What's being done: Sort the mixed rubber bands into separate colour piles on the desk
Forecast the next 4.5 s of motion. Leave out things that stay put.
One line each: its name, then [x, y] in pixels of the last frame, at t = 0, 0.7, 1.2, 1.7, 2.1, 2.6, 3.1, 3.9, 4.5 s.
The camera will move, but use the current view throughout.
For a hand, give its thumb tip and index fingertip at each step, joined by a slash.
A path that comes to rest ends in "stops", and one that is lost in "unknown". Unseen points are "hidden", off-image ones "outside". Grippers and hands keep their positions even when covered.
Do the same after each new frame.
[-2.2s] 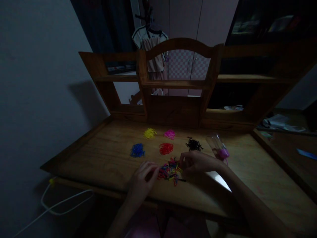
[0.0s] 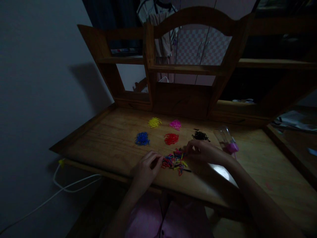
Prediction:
blue rubber band: hidden [170, 158] [168, 155] [166, 154] [168, 154] [168, 150] stops
left hand: [162, 158]/[163, 160] [167, 159]/[170, 156] [166, 156]/[166, 157] [165, 155]/[164, 156] [165, 154]/[166, 153] [165, 151]/[168, 150] stops
right hand: [190, 155]/[188, 154] [188, 156]/[187, 156] [184, 157]/[180, 155] [181, 158]/[178, 159] [182, 157]/[180, 156] [181, 159]/[176, 157] [177, 156]/[177, 157] [179, 158]/[177, 152] [179, 158]/[179, 154]

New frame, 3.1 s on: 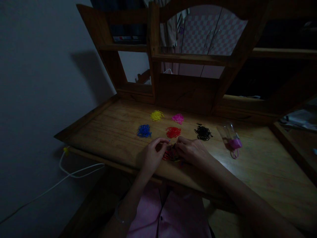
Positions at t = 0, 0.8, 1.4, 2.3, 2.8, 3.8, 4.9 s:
blue rubber band: [169, 141] [169, 143] [169, 144] [170, 144] [170, 144] [178, 139] [144, 128]
left hand: [165, 144]/[169, 143] [166, 144]/[170, 143] [166, 144]/[170, 143] [166, 145]/[170, 143] [166, 145]/[171, 144] [180, 143]/[179, 140] [144, 128]/[144, 127]
right hand: [178, 149]/[178, 150] [180, 151]/[178, 145] [180, 151]/[180, 148] [181, 151]/[181, 145] [181, 151]/[182, 148] [181, 143]/[181, 143] [189, 134]/[186, 134]

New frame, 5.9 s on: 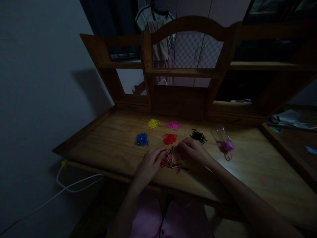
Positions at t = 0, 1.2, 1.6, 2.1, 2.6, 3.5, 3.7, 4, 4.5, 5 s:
black rubber band: hidden hidden [172, 150] [175, 145] [178, 144] [198, 133] [197, 134] [200, 134] [197, 133] hidden
left hand: [163, 153]/[167, 149] [159, 148]/[163, 150] [159, 148]/[163, 149] [158, 148]/[163, 150] [158, 149]/[163, 150] [159, 149]/[163, 151] [159, 149]/[163, 151] [159, 150]/[163, 151] [169, 158]/[169, 158] [182, 164]/[184, 162]
right hand: [182, 143]/[179, 149] [176, 153]/[170, 150] [177, 150]/[173, 150] [178, 147]/[175, 146] [180, 145]/[177, 144] [201, 132]/[199, 131] [199, 132]/[199, 133] [202, 132]/[201, 132] [200, 132]/[198, 132] [198, 132]/[198, 132]

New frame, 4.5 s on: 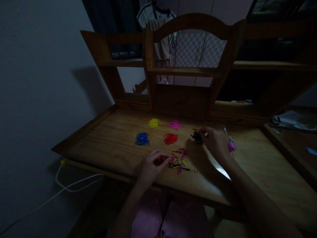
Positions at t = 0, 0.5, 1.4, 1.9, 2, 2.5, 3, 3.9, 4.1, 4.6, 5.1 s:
yellow rubber band: [196, 170] [196, 170] [196, 170] hidden hidden hidden hidden [187, 146] stops
left hand: [170, 158]/[170, 158] [183, 164]/[185, 163] [185, 161]/[187, 161] [179, 152]/[179, 153] [177, 151]/[177, 150] [174, 152]/[175, 151] [176, 151]/[176, 153] [186, 152]/[185, 152] [184, 150]/[184, 151] [187, 152]/[184, 150] [187, 153]/[186, 152]
right hand: [202, 132]/[200, 132] [200, 132]/[199, 133] [203, 129]/[203, 132] [196, 139]/[194, 140] [196, 155]/[193, 155] [202, 167]/[198, 170] [202, 167]/[198, 168] [189, 152]/[188, 152] stops

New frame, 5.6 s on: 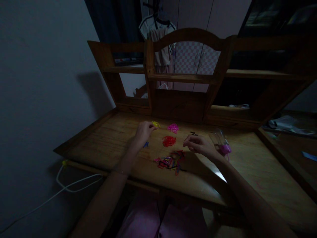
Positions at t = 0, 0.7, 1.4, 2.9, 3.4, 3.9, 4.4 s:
yellow rubber band: [184, 145] [183, 148] hidden [184, 149] [179, 154] [179, 155] [181, 152]
left hand: [159, 127]/[157, 130] [160, 132]/[159, 133] [168, 175]/[170, 171] [170, 167]/[171, 168] [170, 166]/[171, 169] [170, 165]/[171, 167] [168, 164]/[170, 166]
right hand: [186, 144]/[185, 146] [184, 149]/[183, 150] [182, 168]/[178, 163] [186, 151]/[185, 152] [181, 158]/[180, 157] [180, 162]/[180, 158] [184, 157]/[181, 154]

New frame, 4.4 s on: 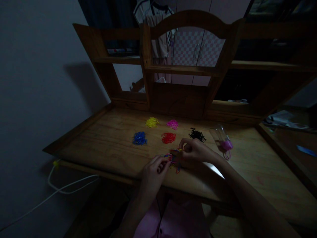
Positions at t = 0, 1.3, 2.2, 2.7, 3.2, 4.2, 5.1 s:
yellow rubber band: [181, 149] [153, 121] hidden hidden hidden hidden hidden
left hand: [168, 162]/[170, 164] [167, 165]/[169, 166] [170, 166]/[172, 167] [174, 166]/[173, 167] [167, 162]/[167, 164] stops
right hand: [184, 154]/[181, 151] [156, 122]/[154, 118] [194, 139]/[192, 140] [192, 141]/[191, 142] [189, 147]/[187, 146] [187, 148]/[183, 146] [188, 149]/[187, 149]

